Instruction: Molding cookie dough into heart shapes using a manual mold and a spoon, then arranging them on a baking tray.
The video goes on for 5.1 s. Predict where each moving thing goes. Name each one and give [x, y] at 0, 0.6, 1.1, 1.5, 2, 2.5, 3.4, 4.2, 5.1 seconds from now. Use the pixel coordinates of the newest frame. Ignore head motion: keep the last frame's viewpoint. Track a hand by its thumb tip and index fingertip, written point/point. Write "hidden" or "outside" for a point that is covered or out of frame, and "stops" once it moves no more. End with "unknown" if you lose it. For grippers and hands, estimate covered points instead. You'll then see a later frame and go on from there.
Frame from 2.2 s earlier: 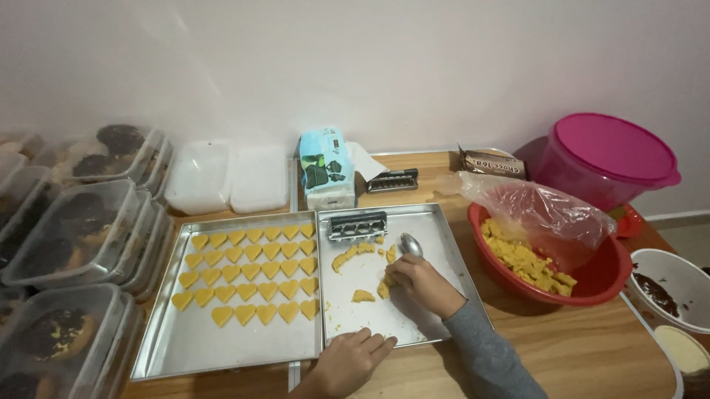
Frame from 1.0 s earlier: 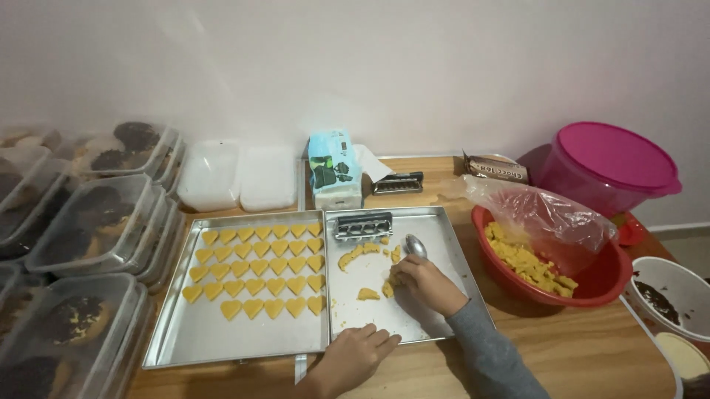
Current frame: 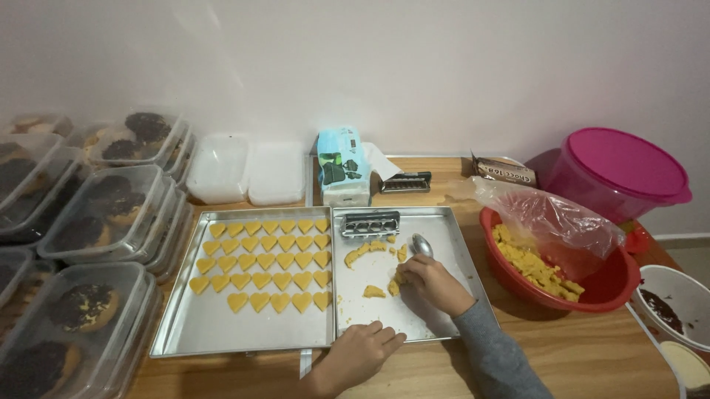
yellow cookie dough scraps: [399, 276] [399, 276] [400, 276] [400, 277] [400, 275] [400, 276] [402, 278] [412, 266] [409, 273]
right hand: [406, 275]/[399, 274] [407, 276]/[400, 274] [407, 275]/[400, 274] [408, 275]/[401, 273] [406, 271]/[401, 269] [407, 272]/[401, 270] [409, 273]/[401, 274] [407, 269]/[408, 260] [403, 277]/[403, 273]

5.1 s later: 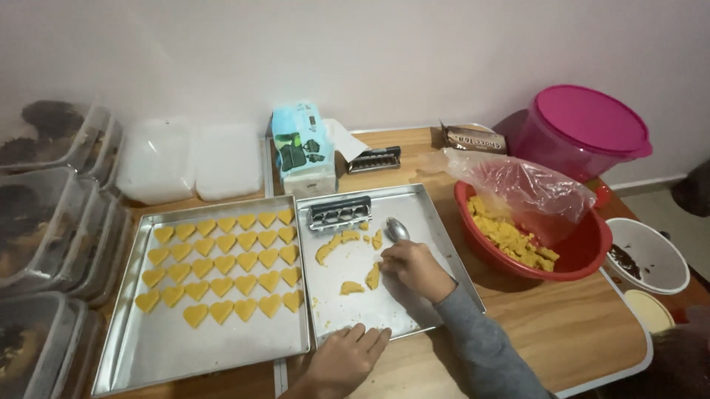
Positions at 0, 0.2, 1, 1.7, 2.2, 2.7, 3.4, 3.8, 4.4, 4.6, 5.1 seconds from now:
yellow cookie dough scraps: [387, 259] [391, 252] [371, 267] [377, 238] [349, 237] [350, 242] [332, 246] [325, 249] [331, 239] [337, 235] [340, 275]
left hand: [372, 346]/[387, 329] [371, 346]/[386, 329] [388, 357]/[386, 325] [375, 339]/[383, 332] [380, 350]/[385, 341] [398, 374]/[386, 338] [398, 375]/[384, 342] [376, 345]/[382, 341] [377, 341]/[382, 332] stops
right hand: [381, 265]/[381, 260] [386, 258]/[383, 246] [365, 282]/[364, 269] [378, 241]/[375, 227] [378, 243]/[338, 231] [368, 242]/[348, 240] [333, 246]/[329, 247] [311, 258]/[324, 235] [329, 240]/[326, 241] [336, 239]/[341, 243] [350, 280]/[345, 279]

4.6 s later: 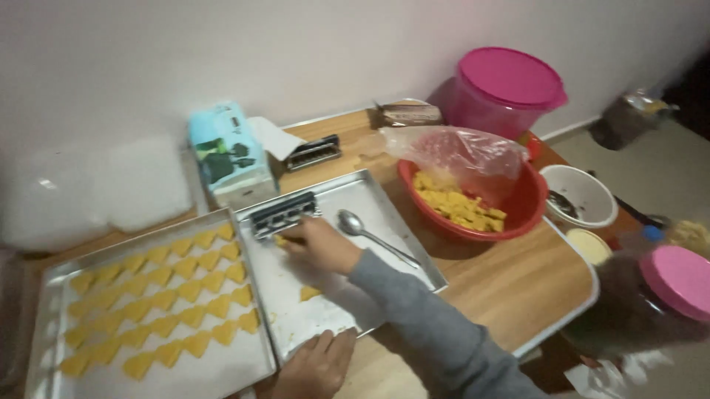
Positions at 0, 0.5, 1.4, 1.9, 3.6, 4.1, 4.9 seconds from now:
yellow cookie dough scraps: [284, 241] [298, 280] [300, 275] [309, 234] [305, 260] [313, 259] [312, 264]
right hand: [283, 245]/[290, 248] [310, 284]/[305, 283] [300, 286]/[306, 279] [310, 242]/[306, 231] [330, 185]/[323, 180] [316, 234]/[312, 230] [331, 267]/[294, 239]

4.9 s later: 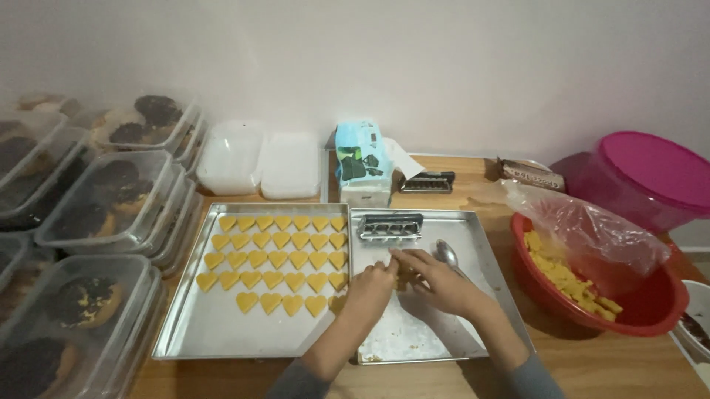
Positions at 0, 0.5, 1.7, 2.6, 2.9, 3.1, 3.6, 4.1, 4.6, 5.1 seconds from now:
yellow cookie dough scraps: [401, 276] [397, 280] [395, 281] [402, 282] [400, 277] [399, 279] [407, 278] [402, 281] [401, 294] [400, 280]
left hand: [382, 279]/[392, 260] [382, 277]/[381, 283] [380, 284]/[386, 273] [387, 281]/[390, 273] [397, 273]/[384, 270] [388, 268]/[382, 267] [389, 282]/[387, 279] [380, 283]/[384, 285] [383, 295]/[390, 279] [358, 294]/[378, 266]
right hand: [417, 285]/[393, 248] [410, 281]/[396, 273] [409, 292]/[402, 275] [413, 287]/[399, 269] [410, 282]/[403, 253] [407, 283]/[401, 258] [436, 294]/[418, 251] [434, 305]/[408, 260] [422, 312]/[393, 268] [426, 295]/[416, 247]

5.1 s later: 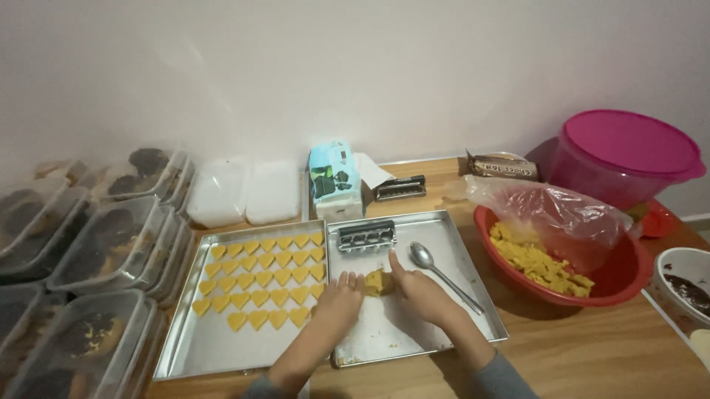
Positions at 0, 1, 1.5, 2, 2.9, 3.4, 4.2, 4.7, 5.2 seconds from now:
yellow cookie dough scraps: [377, 283] [371, 283] [369, 284] [371, 277] [368, 264] [381, 265] [380, 264] [385, 266] [387, 268]
left hand: [341, 301]/[359, 273] [363, 301]/[361, 276] [365, 296]/[359, 279] [365, 287]/[366, 272] [361, 280]/[367, 259] [370, 277]/[370, 268] [373, 270]/[369, 264] [377, 265]/[376, 264] [385, 274]/[379, 263]
right hand: [402, 294]/[389, 250] [376, 303]/[371, 266] [375, 294]/[370, 274] [372, 286]/[369, 272] [400, 276]/[372, 255] [386, 272]/[373, 252] [385, 275]/[376, 250] [401, 278]/[387, 244] [418, 292]/[396, 245]

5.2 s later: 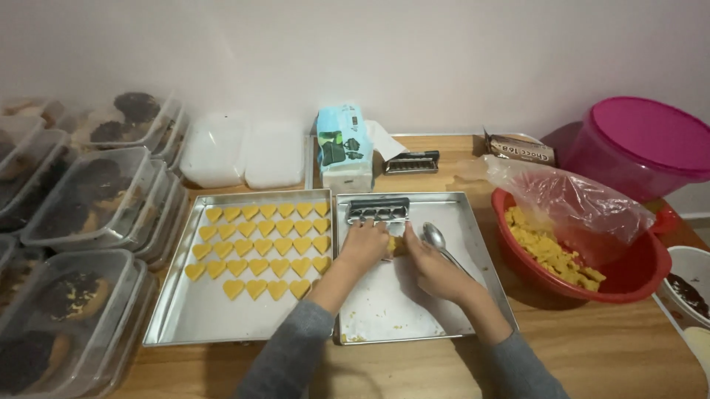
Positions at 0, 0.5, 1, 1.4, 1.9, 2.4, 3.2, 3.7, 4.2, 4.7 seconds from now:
left hand: [391, 252]/[385, 240] [386, 252]/[384, 244] [383, 252]/[384, 241] [380, 246]/[385, 239] [365, 246]/[375, 239] [355, 266]/[360, 252] [372, 263]/[360, 247] [357, 262]/[354, 252] [373, 259]/[368, 249] [381, 249]/[377, 242]
right hand: [428, 274]/[408, 224] [419, 268]/[408, 226] [424, 275]/[398, 232] [421, 278]/[393, 237] [425, 269]/[407, 227] [427, 274]/[410, 228] [424, 272]/[409, 228] [420, 270]/[410, 229] stops

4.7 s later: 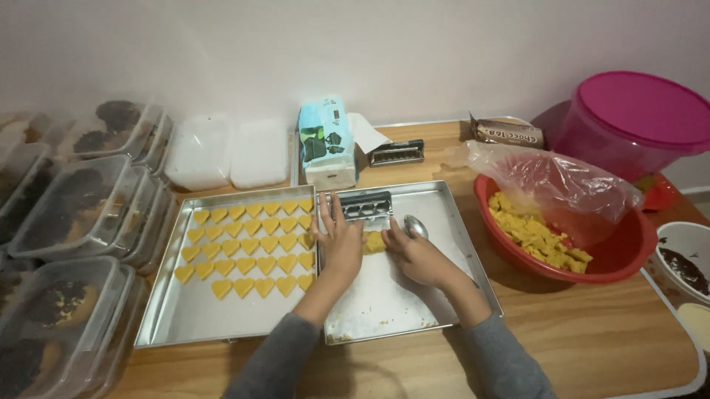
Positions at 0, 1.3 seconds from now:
left hand: [365, 241]/[361, 234] [362, 273]/[372, 246]

